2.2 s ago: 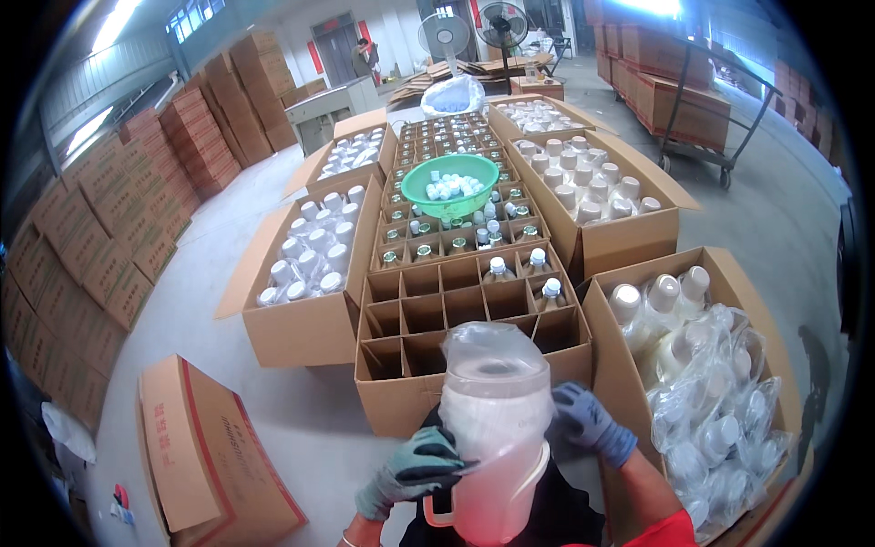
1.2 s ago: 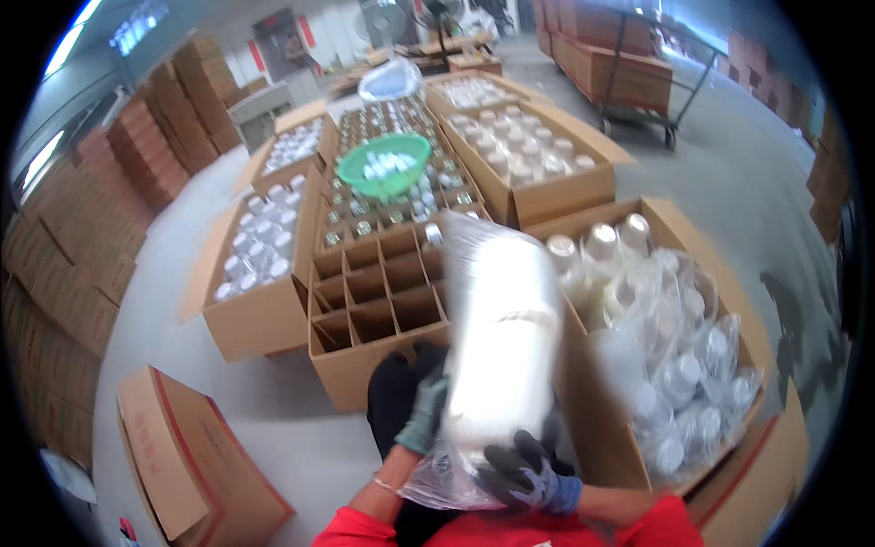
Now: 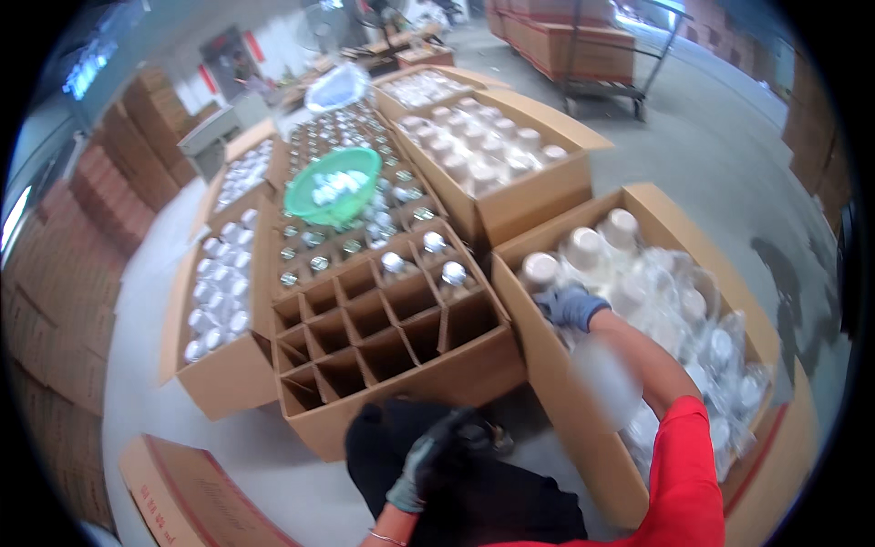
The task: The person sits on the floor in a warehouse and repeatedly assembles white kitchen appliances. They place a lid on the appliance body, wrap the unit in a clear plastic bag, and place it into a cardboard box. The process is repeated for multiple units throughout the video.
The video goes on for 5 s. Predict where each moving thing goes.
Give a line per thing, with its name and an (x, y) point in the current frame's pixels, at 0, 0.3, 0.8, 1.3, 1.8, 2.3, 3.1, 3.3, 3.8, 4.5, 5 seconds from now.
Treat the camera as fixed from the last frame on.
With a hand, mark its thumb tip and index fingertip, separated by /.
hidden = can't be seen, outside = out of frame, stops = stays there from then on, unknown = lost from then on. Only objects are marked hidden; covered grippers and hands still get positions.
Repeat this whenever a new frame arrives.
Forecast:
white thermos jug: (545, 282) (564, 271) (549, 205) (408, 397) (428, 442) (418, 445) (402, 464) (400, 463) (400, 453) (396, 383) (381, 386)
clear plastic bag: (556, 277) (550, 268) (530, 244) (387, 401) (364, 424) (348, 338) (485, 396) stops
round beige base lid: hidden hidden hidden (344, 300) (384, 381) (376, 369) (378, 378) (369, 381) (371, 387) (399, 373) (379, 369)
left hand: (441, 434)/(469, 412) (459, 421)/(486, 399) (487, 327)/(530, 308) (384, 421)/(384, 396) (327, 403)/(333, 374) (327, 384)/(332, 371) (331, 378)/(360, 365) (329, 372)/(367, 363) (324, 383)/(378, 371) (374, 427)/(372, 373) (336, 426)/(340, 382)
right hand: (542, 314)/(537, 306) (545, 314)/(546, 307) (570, 315)/(563, 295) (508, 460)/(484, 437) (420, 407)/(395, 365) (427, 307)/(425, 305) (398, 363)/(384, 362) (382, 370)/(380, 366) (357, 400)/(352, 382) (412, 371)/(392, 329) (422, 351)/(411, 319)

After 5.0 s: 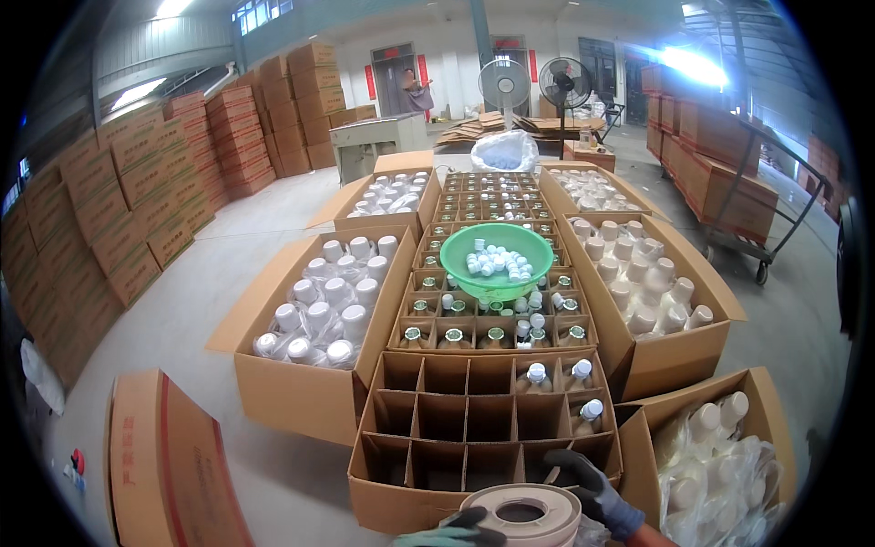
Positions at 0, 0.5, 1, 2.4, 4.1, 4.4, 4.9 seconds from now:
white thermos jug: (522, 533) outside outside outside outside outside outside
round beige base lid: (521, 514) (513, 445) (469, 422) (469, 424) (465, 464) (470, 465) (513, 528)
silver glass thermos liner: (535, 379) (535, 379) (535, 379) (526, 372) (514, 526) (515, 527) hidden
left hand: outside/(474, 517) (502, 458)/(489, 428) (458, 427)/(449, 421) (463, 438)/(468, 422) (449, 473)/(440, 452) (452, 480)/(440, 456) (488, 536)/(511, 513)
right hand: (557, 500)/(549, 463) (542, 407)/(518, 401) (480, 460)/(476, 415) (524, 372)/(527, 345) (503, 535)/(498, 528) (528, 523)/(508, 518) (563, 520)/(536, 502)

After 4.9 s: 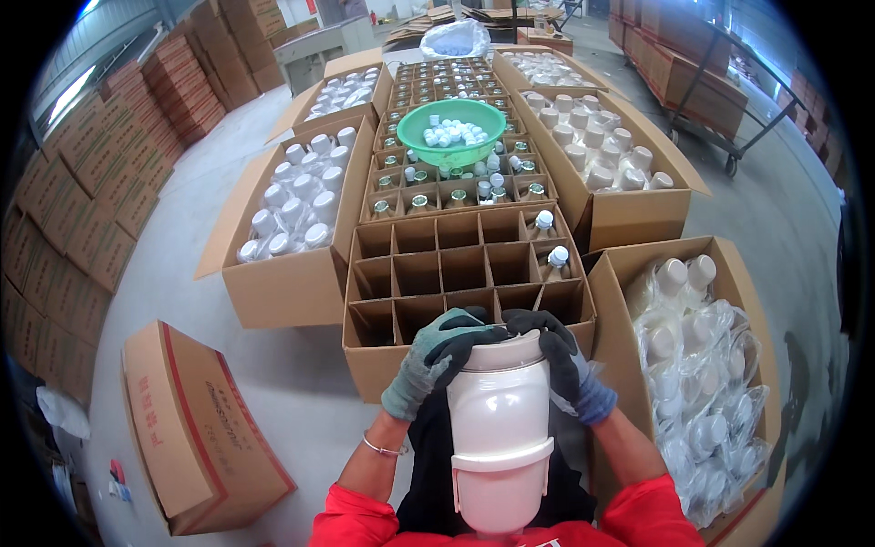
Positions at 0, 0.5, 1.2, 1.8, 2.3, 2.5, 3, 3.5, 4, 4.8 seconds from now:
white thermos jug: (499, 440) (493, 426) (497, 426) (521, 427) (489, 413) (491, 421) (498, 430) (492, 428) (481, 432) (493, 420)
round beige base lid: (498, 350) (486, 344) (497, 352) (549, 425) (476, 351) (482, 356) (484, 371) (480, 373) (454, 439) (507, 396)
left hand: (473, 350)/(493, 333) (430, 294)/(478, 299) (467, 345)/(469, 325) (471, 421)/(472, 412) (451, 352)/(460, 328) (438, 339)/(462, 323) (451, 378)/(457, 352) (438, 350)/(463, 348) (461, 390)/(468, 368) (484, 514)/(481, 477)
right hand: (543, 338)/(515, 325) (528, 332)/(514, 326) (527, 343)/(515, 341) (556, 475)/(559, 433) (492, 365)/(482, 345) (505, 359)/(491, 343) (527, 364)/(493, 358) (503, 357)/(491, 355) (521, 468)/(483, 438) (520, 419)/(507, 374)

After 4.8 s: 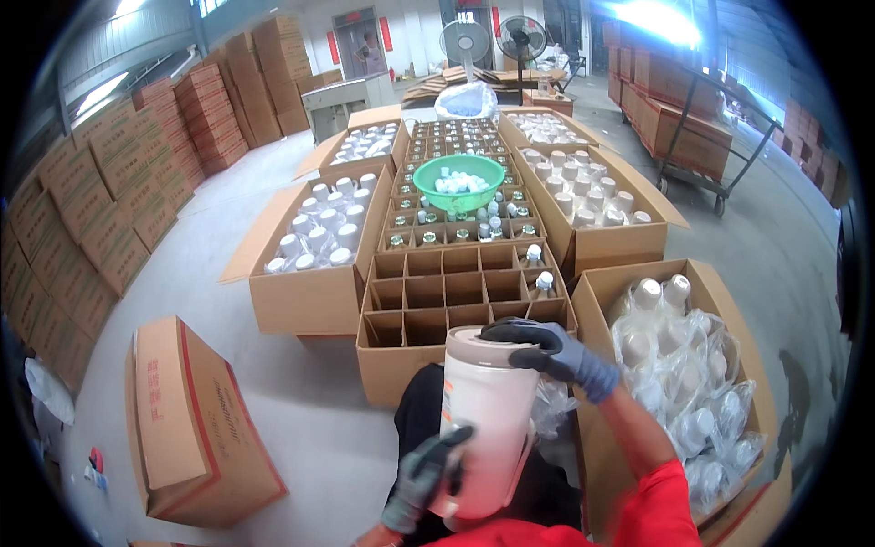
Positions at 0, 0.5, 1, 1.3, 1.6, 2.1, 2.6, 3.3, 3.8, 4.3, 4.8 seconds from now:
white thermos jug: (485, 424) (485, 416) (477, 422) (477, 418) (479, 416) (493, 418) (464, 419) (464, 433) (468, 416) (474, 422) (453, 423)
round beige base lid: (492, 343) (478, 334) (463, 339) (465, 335) (461, 337) (489, 342) (446, 336) (464, 312) (438, 323) (453, 316) (454, 321)
left hand: (477, 470)/(474, 431) (523, 469)/(522, 432) (470, 463)/(480, 432) (483, 460)/(484, 420) (502, 460)/(507, 428) (531, 457)/(535, 421) (392, 397)/(399, 388) (451, 326)/(468, 305) (438, 324)/(447, 312) (442, 313)/(454, 317) (445, 334)/(452, 324)
right hand: (503, 357)/(493, 330) (480, 351)/(491, 328) (480, 347)/(469, 330) (482, 348)/(468, 331) (481, 337)/(473, 326) (505, 338)/(494, 329) (480, 329)/(464, 325) (427, 360)/(407, 333) (454, 330)/(414, 309) (471, 339)/(419, 316) (459, 313)/(439, 280)

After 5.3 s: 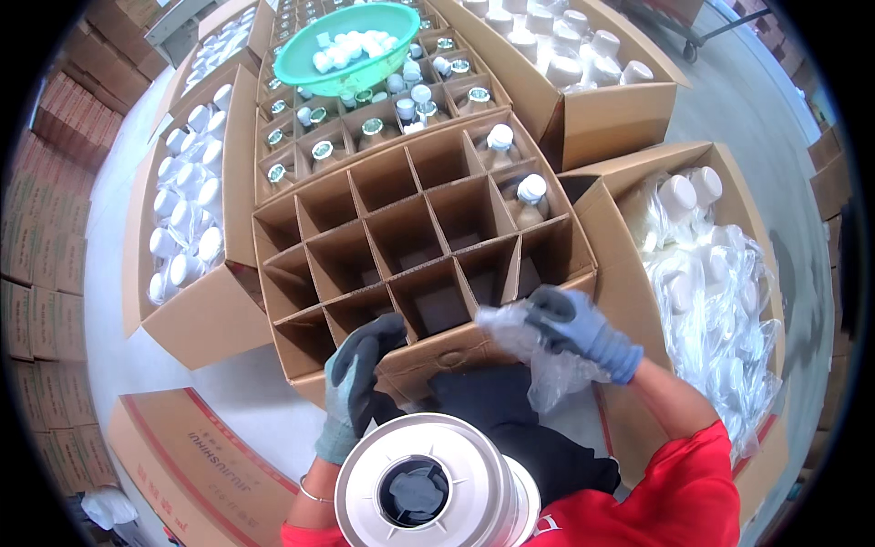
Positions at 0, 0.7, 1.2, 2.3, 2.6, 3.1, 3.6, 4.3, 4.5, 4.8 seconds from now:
white thermos jug: (472, 499) (472, 499) (472, 499) (714, 311) (698, 234) (652, 232) stops
clear plastic bag: (544, 356) (517, 353) (498, 423) (715, 336) (710, 255) (670, 252) stops
white thermos jug: (670, 208) (670, 208) (670, 208) (670, 208) (657, 203) (639, 197) (671, 192) (488, 359) (523, 425) (494, 424)
clear plastic bag: (659, 223) (659, 223) (659, 223) hidden hidden hidden (671, 211) (512, 395) (546, 434) (516, 444)
round beige base lid: hidden hidden hidden hidden hidden hidden hidden (456, 233) (523, 375) (485, 387)
left hand: (382, 348)/(392, 323) (420, 388)/(424, 357) (423, 532)/(422, 508) (656, 314)/(661, 282) (662, 344)/(668, 318) (541, 411)/(551, 389) (547, 398)/(553, 376) (479, 410)/(495, 366) (460, 450)/(455, 408) (412, 414)/(387, 368)
right hand: (524, 325)/(525, 319) (541, 371)/(543, 327) (567, 500)/(565, 498) (763, 357)/(779, 312) (703, 180)/(700, 166) (643, 212)/(636, 216) (667, 221)/(658, 212) (601, 451)/(584, 422) (602, 464)/(636, 372) (584, 414)/(579, 383)

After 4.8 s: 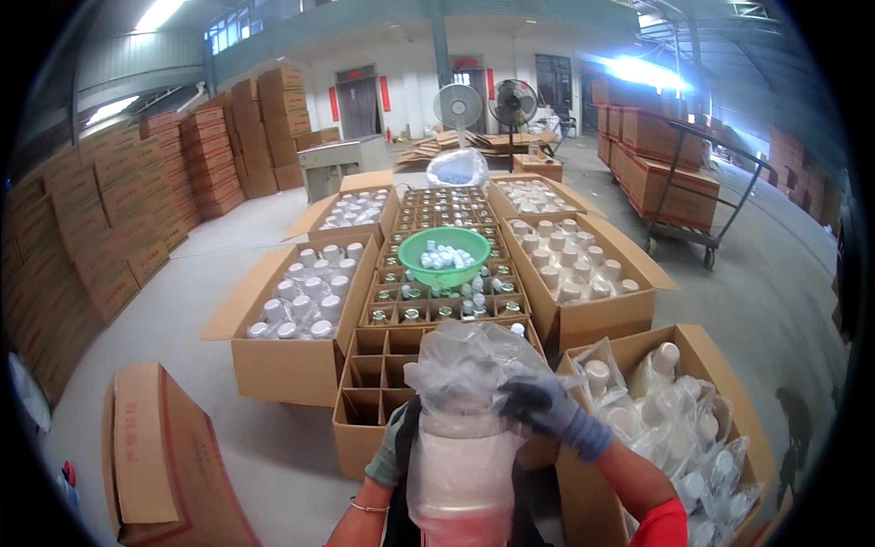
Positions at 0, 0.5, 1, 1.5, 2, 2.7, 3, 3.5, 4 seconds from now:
white thermos jug: (462, 485) (461, 478) (463, 479) (465, 469) (471, 459) (471, 469) stops
clear plastic bag: (468, 410) (475, 398) (537, 471) stops
round beige base lid: (462, 421) (453, 420) (458, 416) (460, 416) (467, 412) (471, 378) (450, 382) (463, 379) (396, 353)
silver glass thermos liner: (523, 367) (523, 367) (523, 367) (523, 367) (523, 367) (523, 367) (523, 367) (531, 369) (459, 323)
left hand: (420, 419)/(418, 392) (398, 410)/(403, 408) (425, 395)/(446, 397) (425, 403)/(448, 401) (403, 409)/(424, 395) (448, 381)/(448, 368) (439, 380)/(430, 377) (434, 382)/(444, 375) (457, 372)/(462, 355)
right hand: (505, 413)/(499, 385) (520, 432)/(521, 433) (491, 418)/(495, 393) (469, 415)/(469, 398) (504, 408)/(497, 382) (507, 356)/(496, 352) (460, 394)/(471, 383) (518, 377)/(524, 356) (501, 401)/(466, 400)

